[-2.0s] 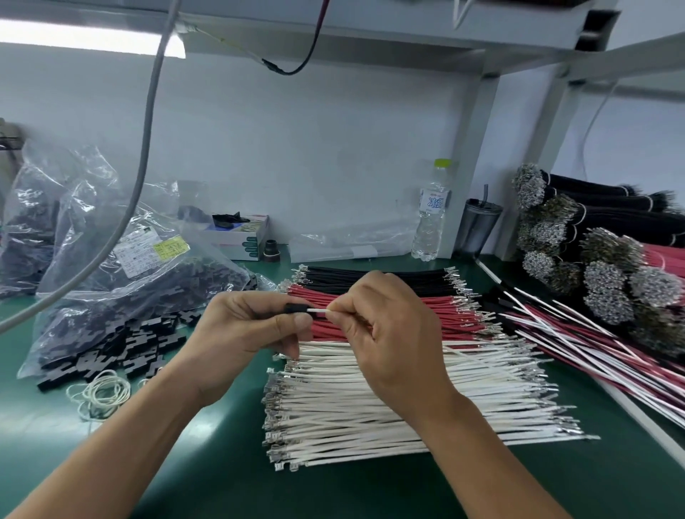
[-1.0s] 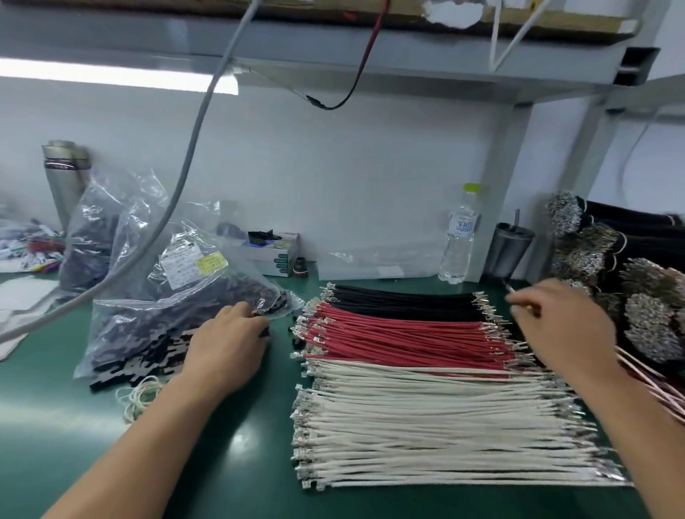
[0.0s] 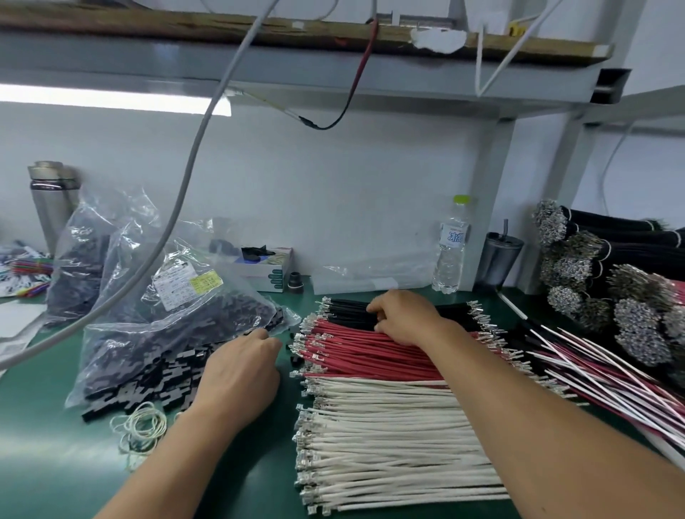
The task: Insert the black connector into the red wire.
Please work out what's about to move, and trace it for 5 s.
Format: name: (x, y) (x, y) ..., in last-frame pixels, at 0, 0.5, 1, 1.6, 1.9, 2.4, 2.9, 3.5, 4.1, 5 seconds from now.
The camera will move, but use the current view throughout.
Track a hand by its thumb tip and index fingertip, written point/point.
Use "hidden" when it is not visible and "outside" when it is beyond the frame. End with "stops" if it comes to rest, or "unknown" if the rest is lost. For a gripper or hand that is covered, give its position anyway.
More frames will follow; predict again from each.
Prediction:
black connector housing: hidden (253, 338) (311, 338) (311, 341) (312, 344) (317, 350) (316, 352) (315, 360) (324, 361) (293, 325)
black crimped wire: (359, 309) (364, 293) (488, 379) (483, 373) (484, 372) (494, 376) (354, 353) (345, 360) (373, 364) (329, 311)
left hand: (268, 358)/(276, 356) (263, 344)/(269, 330) (313, 351)/(318, 326) (317, 355)/(318, 331) (320, 359)/(321, 335) (324, 364)/(326, 341) (326, 369)/(328, 342) (324, 372)/(327, 351) (330, 373)/(332, 351) (293, 332)/(292, 323)
right hand: (374, 324)/(368, 307) (377, 290)/(373, 292) (365, 340)/(359, 336) (356, 342)/(357, 346) (361, 347)/(363, 355) (365, 353)/(369, 356) (361, 359)/(361, 357) (351, 358)/(355, 364) (344, 361)/(347, 367) (339, 337)/(338, 339)

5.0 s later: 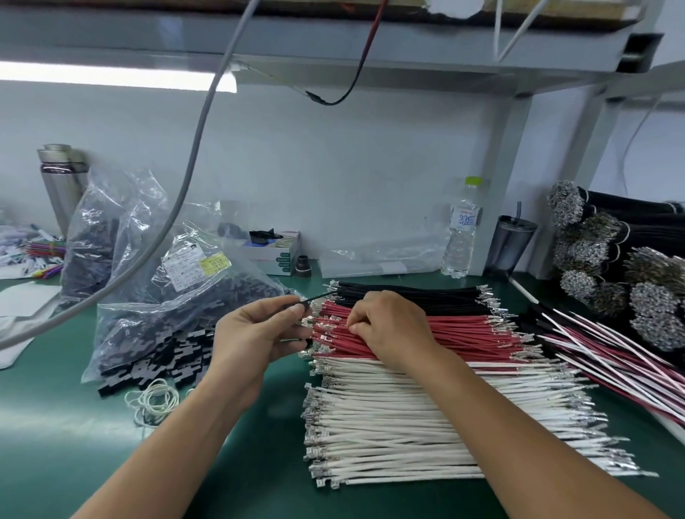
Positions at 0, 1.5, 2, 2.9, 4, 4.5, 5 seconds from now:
black connector housing: (301, 306) (330, 334) (337, 343) (327, 326) stops
red crimped wire: (340, 324) (350, 332) (351, 340) (501, 387) (476, 367) (488, 371) (490, 373)
white crimped wire: hidden hidden hidden hidden (347, 387) (362, 336) (362, 335)
left hand: (300, 312)/(300, 304) (324, 330)/(334, 326) (334, 345)/(339, 329) stops
right hand: (347, 318)/(345, 321) (360, 326)/(355, 334) (362, 334)/(361, 347) (357, 328)/(359, 331) (352, 395)/(354, 391) (364, 346)/(366, 342) (368, 339)/(367, 333)

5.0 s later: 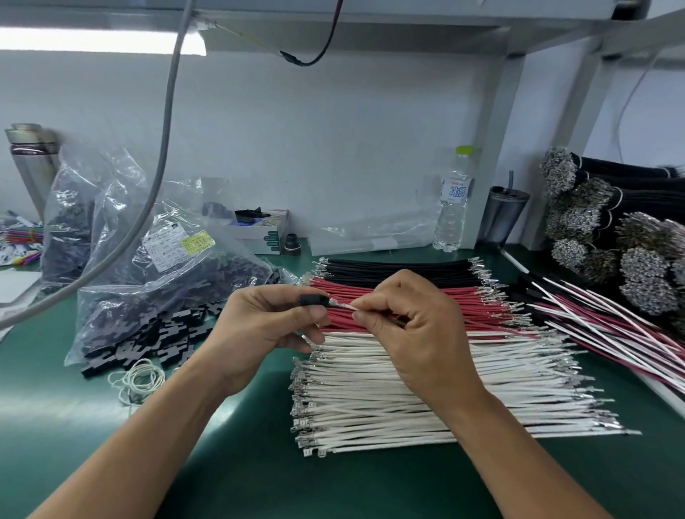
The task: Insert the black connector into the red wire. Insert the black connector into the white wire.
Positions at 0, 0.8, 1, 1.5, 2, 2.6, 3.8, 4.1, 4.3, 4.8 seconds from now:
black connector housing: (314, 301) (320, 314) (324, 315) (345, 172) hidden hidden hidden hidden hidden hidden
red crimped wire: (476, 341) (479, 345) (477, 345) (420, 207) hidden hidden hidden hidden hidden hidden
white crimped wire: (347, 307) (343, 319) (345, 319) (436, 212) hidden hidden hidden hidden hidden hidden
black connector housing: hidden hidden hidden hidden (222, 311) (267, 299) (297, 302) (301, 310) (307, 312) (313, 313)
black crimped wire: hidden hidden hidden hidden hidden (346, 272) (478, 313) (472, 314) (462, 327) (464, 322)
left hand: (321, 314)/(325, 300) (334, 325)/(340, 316) (335, 325)/(344, 318) (247, 309)/(245, 300) (201, 334)/(192, 334) (274, 299)/(280, 290) (314, 314)/(314, 294) (316, 320)/(323, 299) (318, 325)/(323, 306) (325, 322)/(331, 306)
right hand: (353, 311)/(352, 305) (351, 321)/(351, 323) (354, 317)/(354, 320) (449, 213)/(440, 211) (625, 310)/(619, 296) (357, 276)/(351, 270) (357, 298)/(346, 287) (352, 304)/(344, 299) (342, 309)/(335, 304) (341, 305)/(341, 306)

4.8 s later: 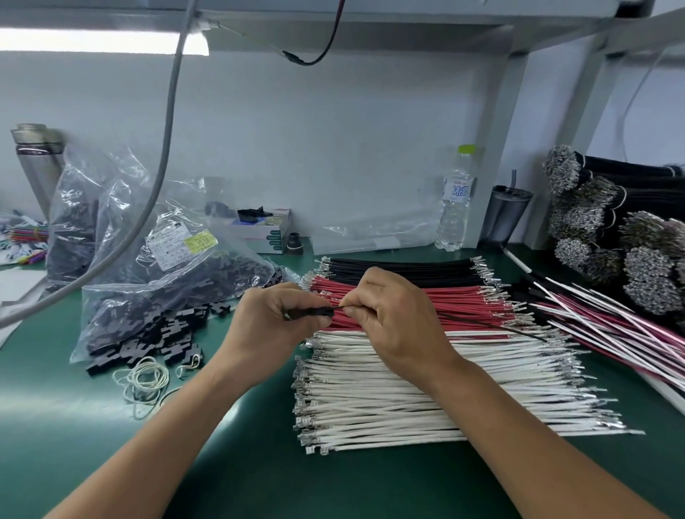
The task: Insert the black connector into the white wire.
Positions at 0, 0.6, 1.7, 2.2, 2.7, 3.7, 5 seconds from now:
black connector housing: (315, 312) (314, 291) (283, 277) (312, 295) (306, 290) (301, 293) (308, 301)
black crimped wire: (466, 321) (343, 283) (327, 265) hidden hidden hidden hidden
red crimped wire: hidden hidden (348, 295) (334, 308) (343, 295) (335, 289) (343, 305)
left hand: (327, 321)/(333, 305) (321, 303)/(324, 289) (285, 284)/(289, 276) (310, 299)/(315, 289) (299, 286)/(314, 285) (295, 283)/(312, 288) (321, 309)/(317, 298)
right hand: (342, 304)/(342, 306) (359, 275)/(360, 269) (370, 296)/(351, 296) (340, 312)/(336, 303) (353, 286)/(352, 292) (349, 291)/(349, 287) (327, 368)/(337, 355)

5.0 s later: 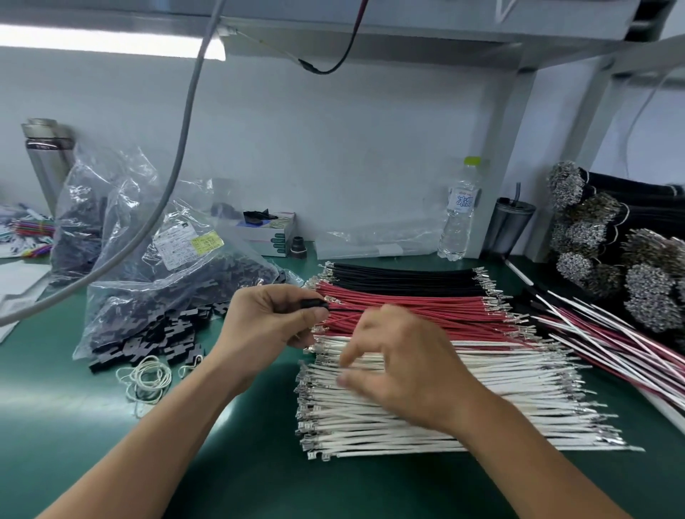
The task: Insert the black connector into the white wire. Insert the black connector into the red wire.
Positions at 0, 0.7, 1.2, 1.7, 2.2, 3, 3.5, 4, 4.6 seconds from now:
red crimped wire: (348, 310) (338, 306) (472, 340) hidden hidden hidden hidden hidden hidden
black connector housing: hidden hidden hidden hidden hidden hidden (229, 283) (266, 281) (292, 297)
black crimped wire: hidden hidden hidden hidden hidden hidden hidden (355, 274) (345, 288)
left hand: (326, 314)/(323, 303) (321, 313)/(319, 297) (323, 318)/(323, 300) (331, 330)/(332, 311) (332, 318)/(334, 302) (189, 319)/(192, 315) (235, 287)/(234, 278) (266, 281)/(280, 275) (305, 312)/(304, 290)
right hand: (331, 373)/(341, 361) (350, 322)/(350, 325) (354, 311)/(354, 311) (343, 321)/(342, 318) (348, 301)/(358, 307) (649, 322)/(643, 337) (386, 272)/(375, 268) (367, 272)/(364, 274) (357, 286)/(356, 289)

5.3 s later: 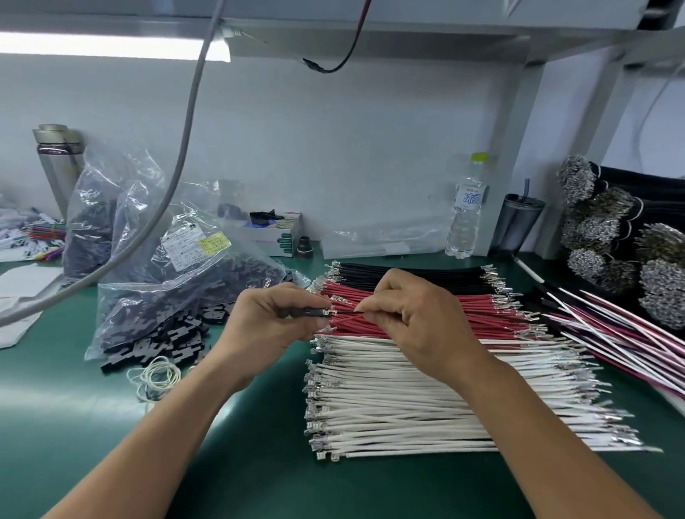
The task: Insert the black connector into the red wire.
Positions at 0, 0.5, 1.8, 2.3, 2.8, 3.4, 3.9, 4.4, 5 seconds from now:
black connector housing: (311, 312) (317, 315) (304, 291) (316, 288) (314, 294) (319, 308) (317, 309) stops
black crimped wire: (347, 312) (351, 313) (331, 281) (337, 280) hidden hidden hidden hidden hidden
red crimped wire: hidden hidden (336, 320) (345, 295) (344, 291) (347, 304) (340, 305) stops
left hand: (326, 325)/(329, 306) (333, 327)/(337, 307) (311, 297)/(309, 286) (309, 290)/(318, 285) (309, 287)/(325, 289) (315, 302)/(330, 305) (317, 305)/(331, 313) (311, 294)/(325, 305) (311, 295)/(327, 301)
right hand: (362, 312)/(354, 307) (364, 309)/(356, 306) (341, 325)/(341, 316) (357, 296)/(354, 293) (366, 295)/(354, 286) (369, 303)/(354, 301) (364, 303)/(351, 297) (359, 298)/(347, 291) (366, 304)/(348, 294)

